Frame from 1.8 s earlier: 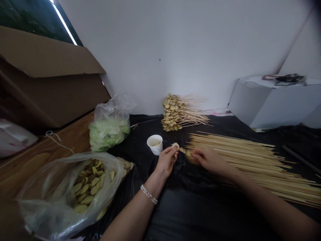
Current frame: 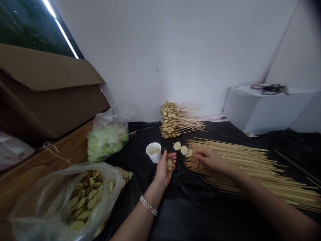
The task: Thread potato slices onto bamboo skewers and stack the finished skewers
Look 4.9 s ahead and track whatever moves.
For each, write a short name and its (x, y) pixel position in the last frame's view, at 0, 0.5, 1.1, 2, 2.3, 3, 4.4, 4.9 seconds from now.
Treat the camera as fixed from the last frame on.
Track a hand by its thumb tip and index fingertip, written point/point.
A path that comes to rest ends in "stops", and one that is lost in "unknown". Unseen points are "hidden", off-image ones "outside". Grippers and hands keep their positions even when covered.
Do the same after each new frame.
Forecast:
bamboo skewer with potato slices: (191, 153) (190, 125) (173, 107) hidden hidden hidden hidden hidden
round potato slice: (177, 146) (180, 121) (163, 104) hidden hidden hidden hidden hidden
round potato slice: hidden hidden hidden hidden hidden (174, 159) (180, 163) (184, 165)
round potato slice: hidden hidden hidden hidden hidden hidden (173, 169) (179, 171)
left hand: (167, 150)/(175, 154) (167, 151)/(174, 154) (166, 152)/(173, 156) (170, 152)/(174, 151) (173, 155)/(174, 148) (174, 167)/(175, 148) (169, 150)/(182, 149) (172, 151)/(186, 152)
right hand: (192, 156)/(195, 161) (193, 127)/(193, 129) (174, 107)/(174, 108) (191, 125)/(189, 126) (198, 143)/(196, 145) (204, 159)/(201, 162) (188, 157)/(186, 159) (185, 162)/(186, 164)

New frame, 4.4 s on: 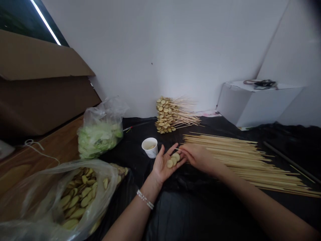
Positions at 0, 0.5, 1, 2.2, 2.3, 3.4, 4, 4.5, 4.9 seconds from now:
bamboo skewer: (187, 151) (188, 156) (188, 150) (185, 160) (185, 158) (188, 162) (185, 145) (182, 151) (182, 151)
round potato slice: (176, 157) (180, 159) (177, 151) (173, 152) (172, 151) (174, 154) (172, 148) stops
left hand: (165, 145)/(178, 144) (168, 146)/(182, 146) (177, 154)/(177, 151) (173, 151)/(174, 152) (173, 151)/(175, 151) (172, 148)/(176, 153) (172, 150)/(171, 148) stops
right hand: (184, 151)/(182, 153) (182, 156)/(182, 158) (182, 151)/(185, 154) (179, 160)/(178, 160) (179, 160)/(177, 157) (182, 158)/(176, 153) (185, 147)/(186, 149) (185, 154)/(182, 154) (185, 154)/(182, 156)

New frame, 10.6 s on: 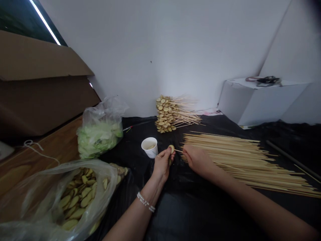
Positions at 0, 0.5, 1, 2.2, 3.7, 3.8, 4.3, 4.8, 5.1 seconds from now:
round potato slice: (171, 149) (172, 148) (170, 148) (171, 148) (178, 147) (179, 146) (179, 146) (181, 147) (181, 148)
round potato slice: hidden hidden hidden hidden (168, 158) (170, 157) (174, 152) (168, 147) (166, 147)
left hand: (173, 147)/(173, 150) (173, 147)/(173, 149) (172, 147)/(172, 149) (173, 147)/(173, 149) (172, 150)/(174, 146) (172, 157)/(174, 145) (176, 151)/(176, 146) (170, 148)/(169, 146) (167, 146)/(167, 146)

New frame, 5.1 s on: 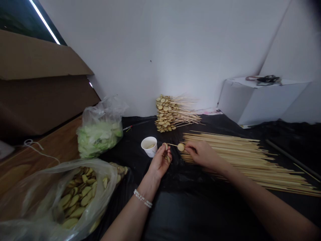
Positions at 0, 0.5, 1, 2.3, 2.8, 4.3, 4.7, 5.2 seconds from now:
round potato slice: (181, 147) (181, 148) (182, 148) (179, 150) (180, 149) (178, 152) (178, 151) (173, 149)
round potato slice: (166, 147) (166, 146) (166, 147) (166, 147) (165, 147) (171, 150) (171, 148) (167, 147)
left hand: (166, 145)/(166, 146) (166, 145)/(167, 145) (168, 145)/(168, 146) (167, 145)/(168, 147) (168, 145)/(168, 147) (176, 149)/(175, 152) (175, 148)/(174, 151) (174, 147)/(174, 148)

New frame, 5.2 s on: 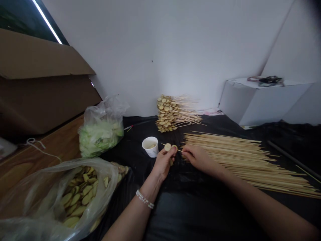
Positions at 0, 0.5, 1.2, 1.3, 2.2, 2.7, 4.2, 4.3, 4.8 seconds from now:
bamboo skewer: (182, 151) (181, 153) (183, 147) (183, 149) (183, 148) (185, 145) (185, 147) (186, 147) (190, 147)
round potato slice: (174, 149) (174, 149) (176, 145) (176, 147) (176, 147) (179, 142) (179, 145) (180, 145) (184, 146)
round potato slice: (168, 147) (167, 147) (169, 144) (169, 145) (169, 143) (172, 139) (172, 142) (173, 141) (177, 144)
round potato slice: hidden hidden (169, 159) (168, 159) (170, 159) (172, 156) (176, 151) (175, 151) (170, 146)
left hand: (175, 147)/(174, 148) (178, 151)/(175, 152) (167, 142)/(170, 145) (170, 144)/(170, 145) (169, 145)/(170, 145) (171, 158)/(170, 143) (175, 152)/(174, 148) (175, 151)/(174, 147) (170, 148)/(168, 145)
right hand: (183, 153)/(183, 157) (183, 154)/(185, 162) (185, 150)/(185, 155) (185, 151)/(185, 156) (184, 150)/(186, 156) (187, 146)/(189, 153) (186, 148)/(190, 155) (187, 147)/(190, 155) (192, 148)/(193, 154)

